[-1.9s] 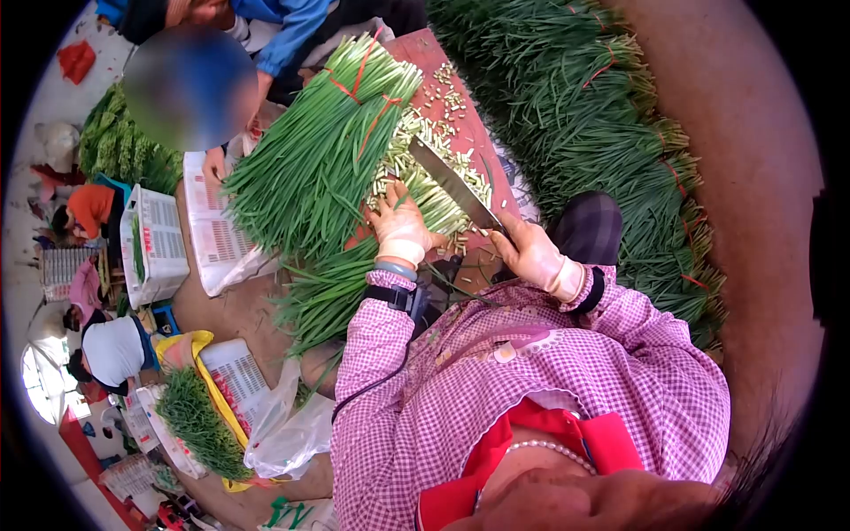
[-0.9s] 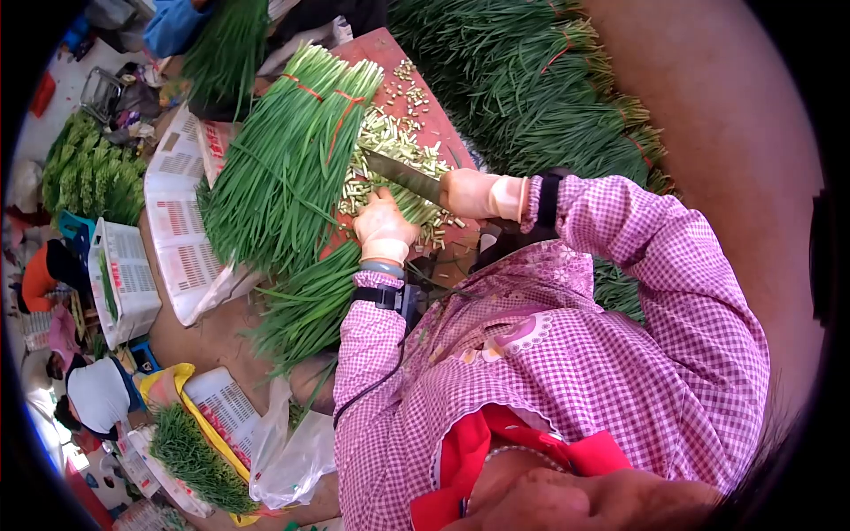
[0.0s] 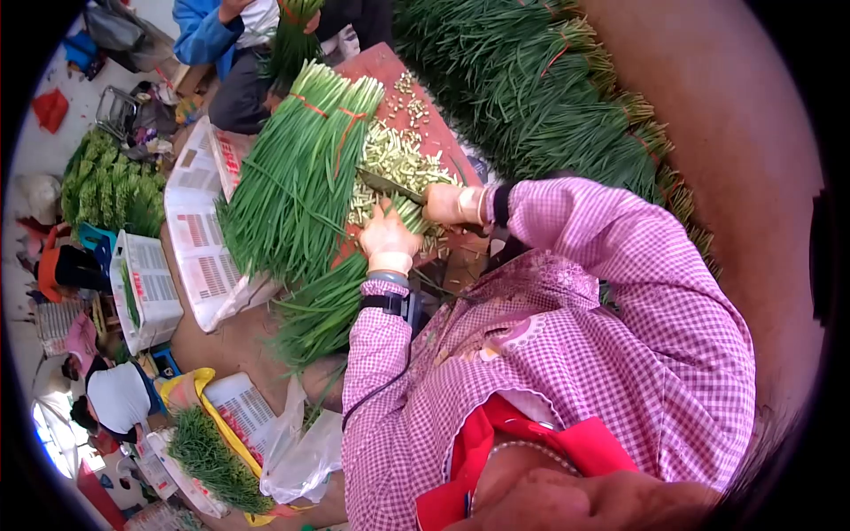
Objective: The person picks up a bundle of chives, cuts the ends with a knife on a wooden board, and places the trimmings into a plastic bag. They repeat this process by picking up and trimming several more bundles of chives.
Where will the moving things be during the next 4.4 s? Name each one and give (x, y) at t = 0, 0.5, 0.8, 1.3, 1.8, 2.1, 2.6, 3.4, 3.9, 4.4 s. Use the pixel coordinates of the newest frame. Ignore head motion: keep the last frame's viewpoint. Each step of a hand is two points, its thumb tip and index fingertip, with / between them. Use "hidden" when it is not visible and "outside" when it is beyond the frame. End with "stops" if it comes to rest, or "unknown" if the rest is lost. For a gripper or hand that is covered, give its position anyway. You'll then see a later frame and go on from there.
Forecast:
steel cleaver: (394, 189) (396, 192) (396, 199) (387, 214) (393, 219) (393, 219) (393, 219) (388, 217) (385, 216) (446, 160)
tied chive bundle: (352, 276) (353, 279) (354, 269) (222, 146) (285, 134) (264, 176) stops
tied chive bundle: hidden hidden hidden hidden (604, 114) (595, 127) (589, 136) (417, 141) (301, 268) (358, 284)
left hand: (415, 234)/(382, 199) (409, 256)/(363, 202) (373, 279)/(330, 240) (257, 146)/(201, 101) (300, 156)/(264, 136) (318, 186)/(280, 172) (310, 213)/(272, 204) (245, 151)/(270, 87) (305, 299)/(252, 243) (388, 262)/(360, 221)
right hand: (433, 211)/(436, 210) (435, 217)/(437, 222) (434, 221)/(438, 220) (429, 237)/(424, 213) (543, 104)/(554, 100) (590, 107)/(621, 135) (611, 137)/(619, 135) (444, 159)/(394, 102) (447, 240)/(418, 210) (500, 219)/(490, 196)

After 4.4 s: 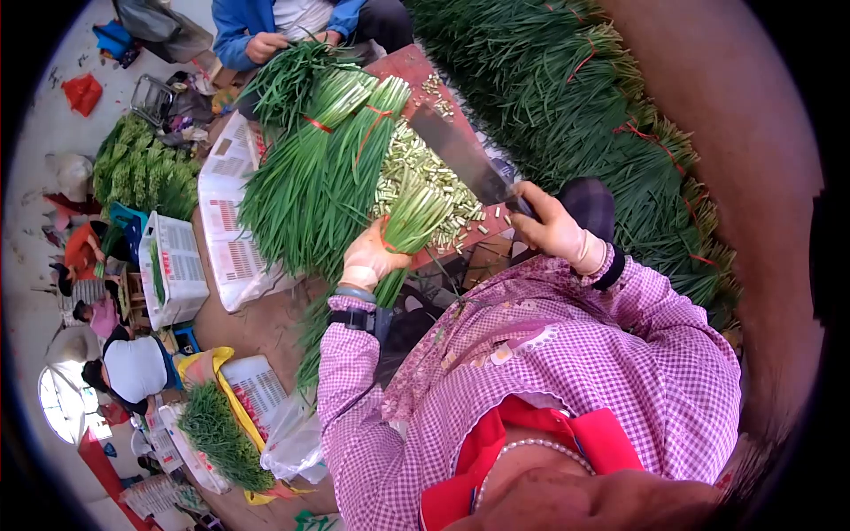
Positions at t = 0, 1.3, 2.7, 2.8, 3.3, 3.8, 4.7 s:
steel cleaver: (462, 158) (442, 194) (413, 187) (415, 190) (407, 189) (409, 198) (403, 235)
tied chive bundle: (375, 272) (365, 277) (365, 275) (365, 282) (362, 287) (349, 274) (309, 176)
left hand: (406, 254)/(382, 214) (433, 229)/(404, 197) (433, 230)/(403, 203) (431, 229)/(404, 204) (411, 270)/(371, 226) (360, 265)/(326, 237) (353, 178)/(318, 144)
right hand: (510, 216)/(502, 194) (480, 220)/(489, 216) (450, 209)/(452, 209) (450, 214)/(453, 214) (442, 216)/(443, 217) (449, 214)/(450, 212) (443, 257)/(433, 233)

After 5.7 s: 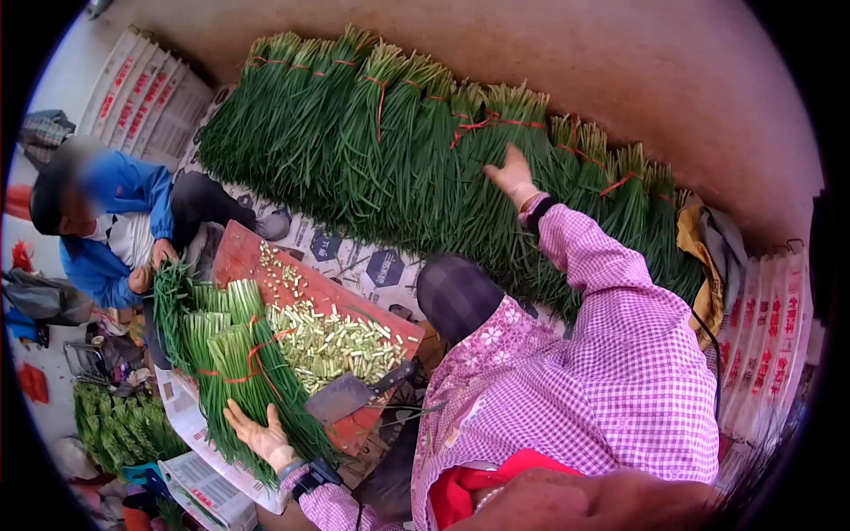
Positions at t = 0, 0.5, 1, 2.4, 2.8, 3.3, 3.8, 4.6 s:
steel cleaver: (345, 396) (345, 396) (345, 396) (337, 406) (343, 394) (327, 382) (342, 393) (328, 392)
tied chive bundle: (505, 166) (482, 170) (450, 157) outside (330, 489) (350, 456) stops
left hand: (267, 405)/(227, 398) (269, 450)/(241, 450) (282, 469)/(256, 475) outside (334, 478)/(286, 463) (362, 419)/(320, 402) (366, 409)/(310, 395) (358, 392)/(333, 388)
right hand: (486, 165)/(509, 139) (489, 125)/(505, 126) (437, 138)/(476, 132) (378, 408)/(347, 397) (390, 401)/(369, 384) (389, 413)/(383, 393) (388, 404)/(384, 385) (362, 388)/(371, 383)

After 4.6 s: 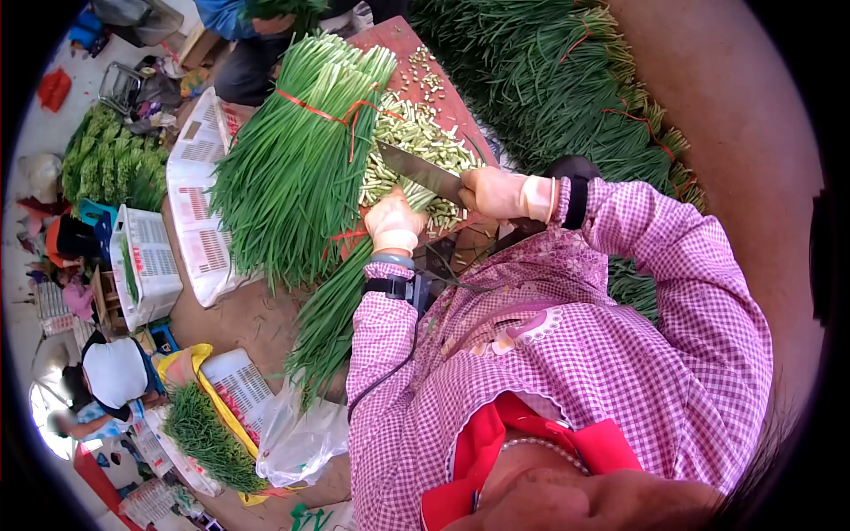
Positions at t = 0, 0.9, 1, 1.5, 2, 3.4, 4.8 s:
steel cleaver: (424, 174) (396, 173) (393, 172) (393, 177) (395, 185) (391, 194) (391, 194)
tied chive bundle: (353, 272) (349, 276) (349, 277) (355, 279) (323, 271) hidden hidden
tied chive bundle: hidden hidden hidden hidden hidden (695, 191) (662, 184)
left hand: (421, 212)/(397, 193) (413, 208)/(396, 194) (414, 210)/(394, 195) (408, 249)/(365, 204) (327, 248)/(292, 224) (318, 122)/(277, 91) (464, 166)/(431, 120)
right hand: (465, 191)/(467, 197) (433, 199)/(437, 198) (428, 200)/(433, 197) (435, 206)/(433, 201) (435, 205)/(434, 201) (563, 166)/(561, 127) (671, 189)/(672, 176)

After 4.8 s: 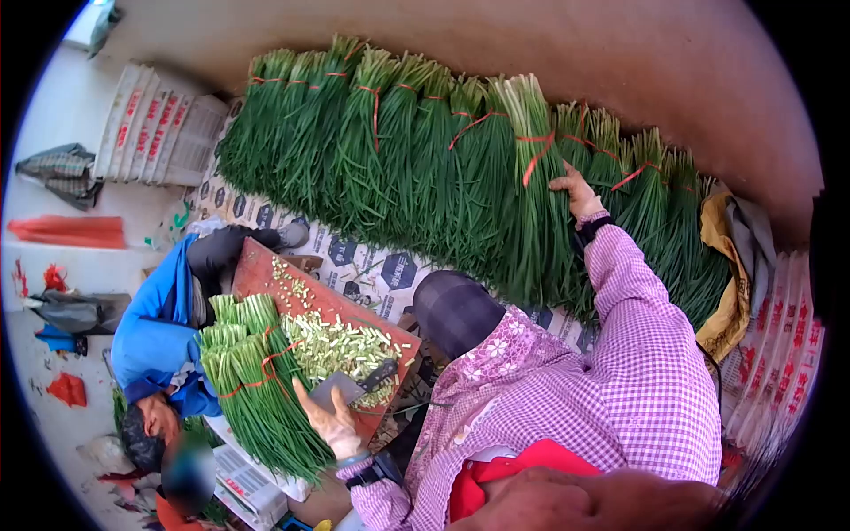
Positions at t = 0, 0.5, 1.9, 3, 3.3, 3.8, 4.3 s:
steel cleaver: (344, 390) (344, 390) (325, 373) (337, 377) (332, 374) (320, 372) (329, 362)
tied chive bundle: (538, 186) (287, 419) (336, 455) (342, 456) (342, 451) stops
left hand: (336, 386)/(292, 378) (341, 394)/(263, 317) (358, 429)/(327, 413) (358, 391)/(332, 388) stops
right hand: (553, 178)/(548, 153) (382, 338)/(313, 289) (373, 397)/(370, 381) (370, 391)/(373, 380) (358, 384)/(368, 374) (340, 380)/(351, 372) (367, 367)/(368, 364)

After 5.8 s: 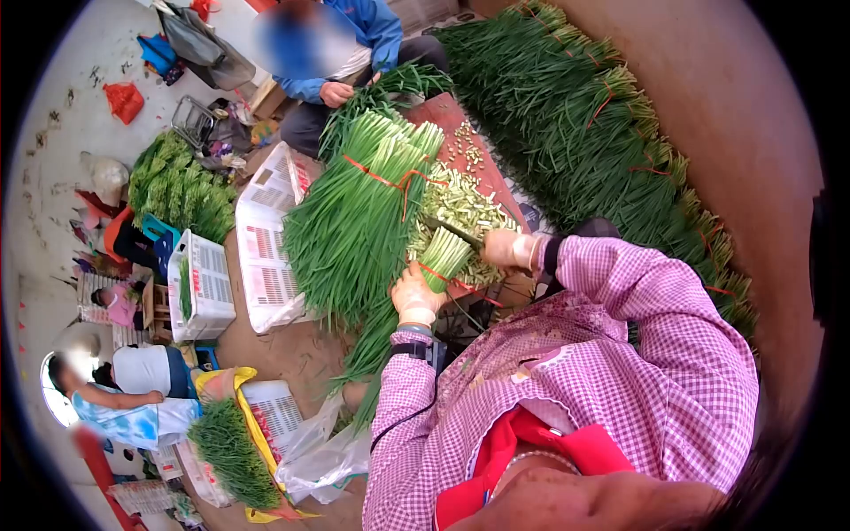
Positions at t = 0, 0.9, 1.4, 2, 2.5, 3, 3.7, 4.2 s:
steel cleaver: (456, 232) (448, 235) (445, 240) (480, 195) (498, 174) (496, 195) stops
tied chive bundle: (401, 312) (257, 213) (330, 187) (333, 205) stops
translucent plastic bag: (323, 454) (323, 454) (323, 454) (323, 454) (323, 454) (323, 454) (323, 454) (358, 444)
left hand: (442, 290)/(412, 259) (291, 173)/(243, 141) (355, 170)/(330, 151) (361, 253)/(362, 253) (413, 259)/(416, 259) (298, 356)/(292, 350) (350, 427)/(327, 424) (409, 450)/(401, 442)
right hand: (482, 251)/(489, 254) (478, 256)/(481, 258) (471, 261)/(485, 253) (504, 221)/(510, 215) (522, 190)/(524, 198) (518, 205)/(523, 218) (511, 195)/(515, 195) (517, 184)/(512, 177)

